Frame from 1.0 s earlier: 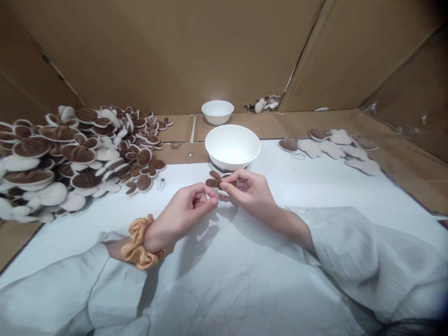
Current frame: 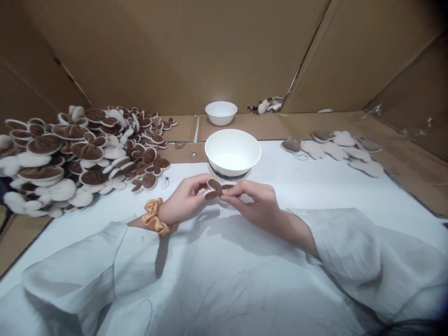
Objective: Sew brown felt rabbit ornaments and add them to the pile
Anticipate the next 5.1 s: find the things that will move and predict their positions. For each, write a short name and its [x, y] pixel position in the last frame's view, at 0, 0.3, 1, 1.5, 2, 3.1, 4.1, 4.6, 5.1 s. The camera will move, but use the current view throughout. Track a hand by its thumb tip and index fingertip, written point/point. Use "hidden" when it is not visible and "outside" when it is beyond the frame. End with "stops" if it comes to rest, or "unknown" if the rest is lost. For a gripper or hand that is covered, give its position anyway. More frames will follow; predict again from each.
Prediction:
brown felt rabbit ornament: [220, 189] [227, 178] [215, 201] [225, 182] [226, 179] [213, 204] [228, 183] [222, 185] [217, 200]
left hand: [221, 192]/[220, 194] [222, 193]/[220, 198] [216, 190]/[214, 197] [225, 194]/[223, 198] [219, 197]/[219, 202] [213, 192]/[214, 199] [227, 198]/[222, 203] [218, 202]/[221, 207] [211, 194]/[213, 202]
right hand: [224, 197]/[227, 199] [230, 185]/[230, 188] [224, 206]/[217, 214] [230, 189]/[229, 194] [230, 186]/[229, 189] [221, 209]/[221, 217] [230, 187]/[232, 192] [226, 190]/[227, 194] [223, 201]/[221, 201]

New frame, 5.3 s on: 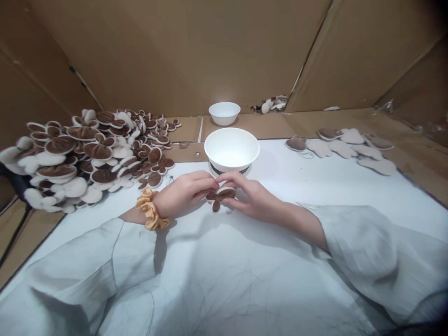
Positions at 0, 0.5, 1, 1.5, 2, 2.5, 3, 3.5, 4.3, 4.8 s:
brown felt rabbit ornament: [221, 196] [226, 190] [228, 182] [224, 182] [223, 179] [227, 189] [224, 185] [233, 186] stops
left hand: [212, 190]/[218, 196] [229, 194]/[228, 193] [226, 188]/[224, 195] [222, 186]/[224, 189] [221, 183]/[222, 188] [222, 191]/[227, 192] [222, 189]/[226, 193] [226, 190]/[228, 194] [223, 188]/[223, 192] [220, 190]/[221, 190]
right hand: [225, 201]/[216, 186] [227, 195]/[234, 186] [225, 190]/[236, 181] [230, 174]/[234, 186] [231, 173]/[233, 179] [228, 182]/[234, 194] [228, 180]/[233, 186] [227, 187]/[232, 189] [229, 178]/[235, 184] [229, 182]/[233, 185]

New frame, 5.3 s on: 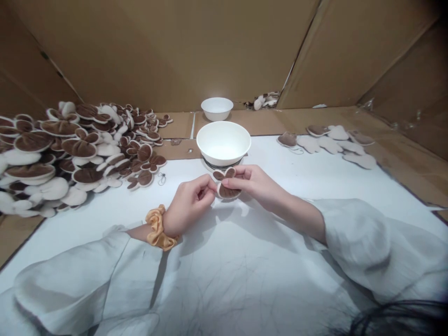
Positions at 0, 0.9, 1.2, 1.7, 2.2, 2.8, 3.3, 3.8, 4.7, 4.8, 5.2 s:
brown felt rabbit ornament: [227, 185] [229, 182] [226, 189] [227, 178] [233, 172] [231, 177] [229, 183] [227, 185] [218, 172] stops
left hand: [211, 192]/[216, 195] [215, 190]/[218, 188] [218, 183]/[221, 188] [225, 177]/[225, 181] [213, 173]/[215, 168] [221, 175]/[221, 182] [223, 178]/[223, 179] [220, 176]/[220, 178] [218, 179]/[213, 162] [215, 179]/[212, 166] [216, 177]/[213, 171]
right hand: [222, 184]/[227, 187] [226, 184]/[227, 173] [222, 195]/[229, 180] [225, 185]/[222, 180] [229, 171]/[240, 169] [225, 182]/[228, 176] [224, 186]/[231, 178] [222, 187]/[230, 179] [226, 181]/[228, 167] [227, 180]/[228, 166] [225, 186]/[230, 165]

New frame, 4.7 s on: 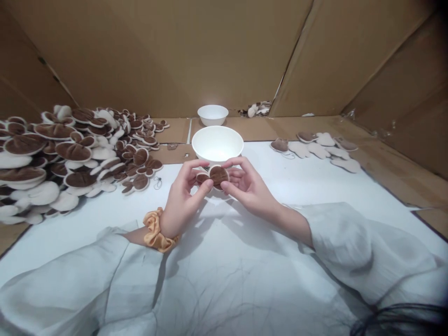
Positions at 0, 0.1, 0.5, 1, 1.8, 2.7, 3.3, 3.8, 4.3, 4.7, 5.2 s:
brown felt rabbit ornament: [214, 175] [213, 176] [214, 178] [217, 179] [216, 183] [224, 171] [290, 160] [284, 171] [281, 178] [283, 175] [314, 160]
left hand: [214, 183]/[209, 166] [212, 182]/[208, 170] [212, 181]/[210, 175] [214, 181]/[212, 176] [213, 186]/[214, 178] [221, 192]/[217, 174] [229, 191]/[240, 176] [268, 174]/[268, 177] [265, 181]/[265, 185] [258, 183]/[262, 186] [256, 186]/[260, 192]
right hand: [222, 184]/[224, 170] [222, 184]/[223, 169] [221, 189]/[226, 169] [220, 190]/[226, 166] [221, 191]/[221, 178] [232, 175]/[239, 174] [294, 167]/[297, 155] [283, 174]/[289, 169] [272, 174]/[275, 180] [275, 170]/[277, 176] [299, 156]/[301, 162]

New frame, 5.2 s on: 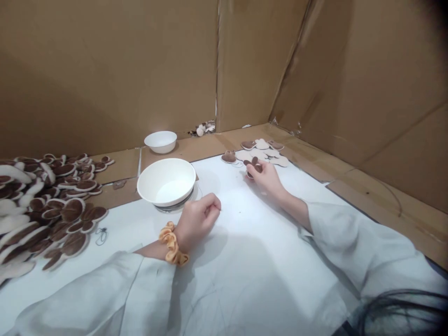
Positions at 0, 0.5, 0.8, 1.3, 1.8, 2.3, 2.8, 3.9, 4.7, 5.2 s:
brown felt rabbit ornament: [253, 167] [238, 171] [231, 180] [222, 194] [209, 214] [210, 216] [208, 219] [203, 204] [207, 211] [206, 210]
large white bowl with dark bands: [167, 184] [167, 184] [165, 179] [170, 160] stops
left hand: [212, 204]/[217, 209] [207, 253]/[226, 242] [167, 202]/[171, 189] [172, 179]/[170, 164] [207, 213]/[207, 213] [206, 213]/[204, 217] [206, 215]/[206, 216] [200, 204]/[197, 206] [209, 214]/[210, 208] [207, 211]/[205, 210]
right hand: [242, 167]/[245, 171] [232, 179]/[235, 175] [229, 189]/[235, 188] [224, 197]/[223, 200] [210, 217]/[210, 215] [209, 204]/[212, 212] [206, 205]/[211, 218] [211, 210]/[211, 193] [212, 214]/[222, 213] [213, 216]/[216, 210]

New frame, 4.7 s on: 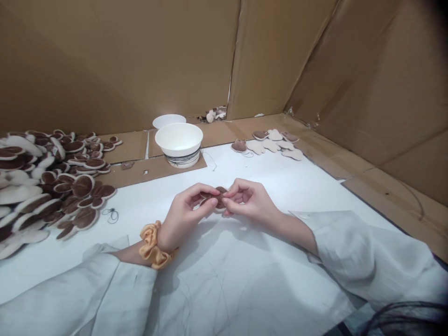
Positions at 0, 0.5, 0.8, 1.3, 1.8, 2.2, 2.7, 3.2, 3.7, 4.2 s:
brown felt rabbit ornament: [216, 198] [215, 197] [215, 198] [215, 200] [210, 197] [202, 189] [39, 156] outside outside outside
left hand: [218, 201]/[220, 196] [216, 199]/[214, 197] [213, 199]/[214, 198] [215, 201]/[214, 201] [209, 199]/[207, 187] [203, 194]/[193, 173] [37, 163]/[47, 146] outside outside outside
right hand: [222, 202]/[231, 201] [222, 203]/[226, 198] [222, 201]/[230, 200] [221, 206]/[227, 200] [224, 201]/[224, 188] [224, 198]/[220, 175] [227, 195]/[223, 185] [228, 198]/[226, 184] [227, 201]/[224, 189] [227, 203]/[224, 192]

